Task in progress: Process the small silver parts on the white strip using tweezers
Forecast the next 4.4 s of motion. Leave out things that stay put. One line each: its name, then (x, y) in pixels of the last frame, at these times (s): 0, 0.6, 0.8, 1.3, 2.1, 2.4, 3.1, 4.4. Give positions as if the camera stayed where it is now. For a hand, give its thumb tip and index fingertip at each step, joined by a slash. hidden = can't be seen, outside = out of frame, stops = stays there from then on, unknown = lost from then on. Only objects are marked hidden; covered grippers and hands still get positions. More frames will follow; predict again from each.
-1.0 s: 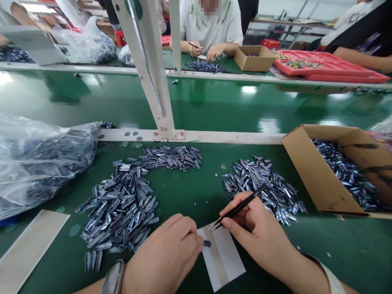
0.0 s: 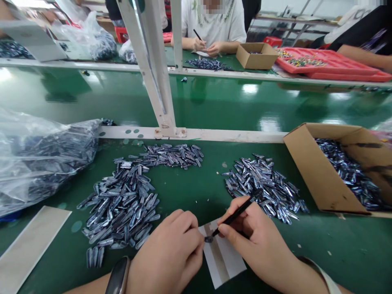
black tweezers: (234, 216) (233, 216) (234, 217) (238, 218) (282, 190) (244, 212) (240, 209) (236, 216)
small silver-blue part: (208, 239) (207, 239) (207, 239) (212, 238) (237, 198) hidden hidden hidden
left hand: (192, 241)/(199, 254) (193, 241)/(199, 254) (193, 242)/(201, 254) (194, 246)/(205, 248) (151, 199)/(155, 205) (198, 238)/(207, 246) (195, 251)/(210, 238) (194, 244)/(200, 257)
right hand: (220, 225)/(227, 219) (219, 224)/(227, 218) (218, 225)/(226, 219) (223, 227)/(228, 222) (254, 192)/(263, 184) (231, 219)/(232, 214) (225, 219)/(226, 215) (221, 226)/(226, 222)

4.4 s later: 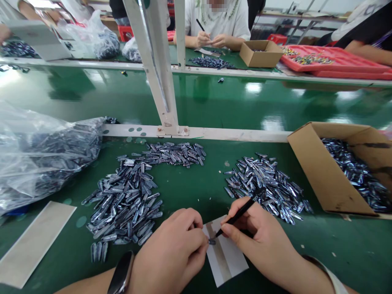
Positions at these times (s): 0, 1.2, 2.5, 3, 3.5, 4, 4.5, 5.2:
black tweezers: (238, 214) (239, 216) (256, 218) (240, 226) (241, 226) (240, 224) (237, 215) (236, 208)
pile of silver-blue parts: (125, 203) (125, 203) (150, 208) (160, 202) (161, 183) (151, 189) stops
left hand: (196, 241)/(202, 254) (199, 244)/(208, 253) (138, 248)/(123, 208) (163, 221)/(161, 187) (177, 207)/(182, 209) (182, 208)/(186, 212) (200, 227)/(208, 227) (194, 225)/(200, 234)
right hand: (224, 224)/(228, 220) (226, 223)/(228, 222) (244, 228)/(248, 222) (228, 242)/(231, 233) (230, 240)/(233, 233) (229, 236)/(230, 227) (226, 223)/(228, 219) (221, 216)/(224, 211)

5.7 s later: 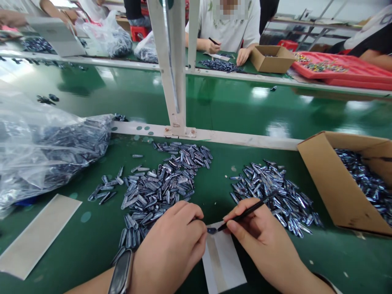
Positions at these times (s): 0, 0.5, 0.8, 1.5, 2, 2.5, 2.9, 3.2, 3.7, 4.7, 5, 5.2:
black tweezers: (246, 212) (246, 209) (247, 210) (246, 211) (247, 212) (251, 217) (306, 204) (249, 215) (254, 223) (244, 217) stops
small silver-blue part: (211, 230) (211, 230) (211, 230) (211, 230) (214, 231) (219, 230) (255, 203) hidden hidden hidden hidden hidden
small silver-blue part: hidden hidden hidden hidden hidden hidden hidden (180, 204) (205, 239) (210, 233) stops
left hand: (199, 228)/(204, 241) (199, 228)/(204, 241) (200, 228)/(205, 241) (200, 227)/(205, 241) (200, 231)/(209, 236) (202, 231)/(214, 235) (187, 194)/(190, 199) (185, 200)/(188, 203) (198, 234)/(205, 243) (197, 235)/(202, 248) stops
right hand: (229, 217)/(234, 217) (228, 216)/(236, 214) (226, 216)/(234, 215) (227, 217)/(234, 215) (228, 219)/(233, 217) (233, 222)/(236, 221) (265, 202)/(274, 198) (233, 223)/(237, 218) (234, 229)/(239, 222) (228, 225)/(230, 222) (226, 225)/(228, 223) (226, 227)/(227, 223)

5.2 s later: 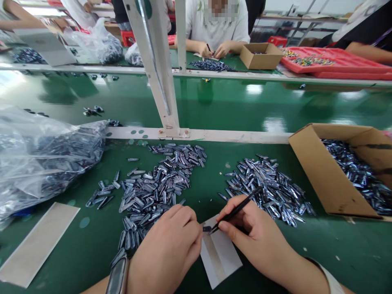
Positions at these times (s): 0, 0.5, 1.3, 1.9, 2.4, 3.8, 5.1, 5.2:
black tweezers: (237, 209) (236, 210) (235, 211) (236, 206) (236, 206) (296, 195) (234, 213) (233, 213)
small silver-blue part: (206, 229) (206, 229) (206, 230) (206, 230) (207, 230) (245, 193) hidden hidden
small silver-blue part: hidden hidden hidden hidden hidden (172, 210) (207, 232) (207, 232)
left hand: (196, 230)/(199, 244) (194, 232)/(199, 245) (194, 231)/(199, 246) (194, 231)/(197, 247) (194, 232)/(198, 246) (181, 204)/(182, 209) (195, 231)/(200, 241) (195, 232)/(198, 244)
right hand: (220, 222)/(221, 218) (220, 220)/(221, 218) (221, 221)/(223, 218) (219, 215)/(224, 211) (218, 215)/(223, 212) (259, 193)/(271, 190) (221, 222)/(224, 219) (220, 223)/(224, 219)

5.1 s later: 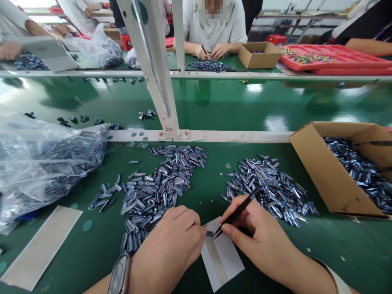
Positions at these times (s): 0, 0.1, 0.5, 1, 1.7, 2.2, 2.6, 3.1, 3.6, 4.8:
black tweezers: (235, 214) (234, 214) (238, 208) (237, 208) (237, 208) (240, 211) (294, 201) (246, 213) (237, 217) (235, 217)
small silver-blue part: (209, 234) (209, 233) (208, 233) (209, 233) (210, 231) (212, 232) (242, 203) hidden hidden hidden
left hand: (196, 233)/(201, 243) (196, 233)/(199, 245) (195, 236)/(200, 249) (195, 235)/(199, 248) (195, 239)/(204, 247) (196, 239)/(206, 247) (177, 198)/(184, 195) (192, 223)/(200, 230) (196, 236)/(203, 244) (198, 237)/(203, 250)
right hand: (222, 224)/(225, 220) (221, 224)/(225, 220) (222, 214)/(230, 212) (220, 216)/(228, 212) (221, 218)/(227, 214) (224, 218)/(227, 216) (254, 203)/(269, 199) (232, 221)/(233, 216) (225, 227)/(227, 222) (222, 230)/(225, 224)

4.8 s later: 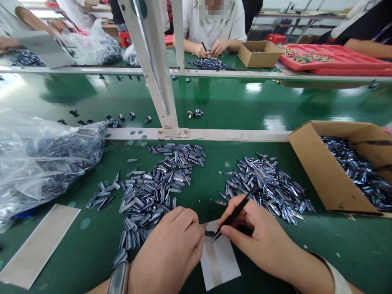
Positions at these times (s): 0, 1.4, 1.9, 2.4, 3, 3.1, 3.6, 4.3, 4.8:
black tweezers: (233, 215) (237, 210) (239, 212) (241, 212) (281, 192) (266, 197) (237, 218) stops
small silver-blue part: (209, 234) (210, 235) (213, 234) (216, 233) (237, 200) hidden hidden hidden hidden
small silver-blue part: hidden hidden hidden hidden (166, 211) (173, 215) (205, 233) (210, 237) (211, 237)
left hand: (197, 235)/(202, 247) (199, 237)/(201, 248) (200, 242)/(206, 242) (202, 242)/(211, 243) (172, 204)/(174, 210) (180, 209)/(183, 215) (200, 238)/(205, 237) (198, 237)/(203, 245) (197, 237)/(203, 245)
right hand: (220, 227)/(223, 222) (220, 218)/(227, 213) (223, 224)/(226, 222) (224, 221)/(226, 220) (252, 195)/(261, 191) (243, 204)/(249, 199) (224, 231)/(224, 227) stops

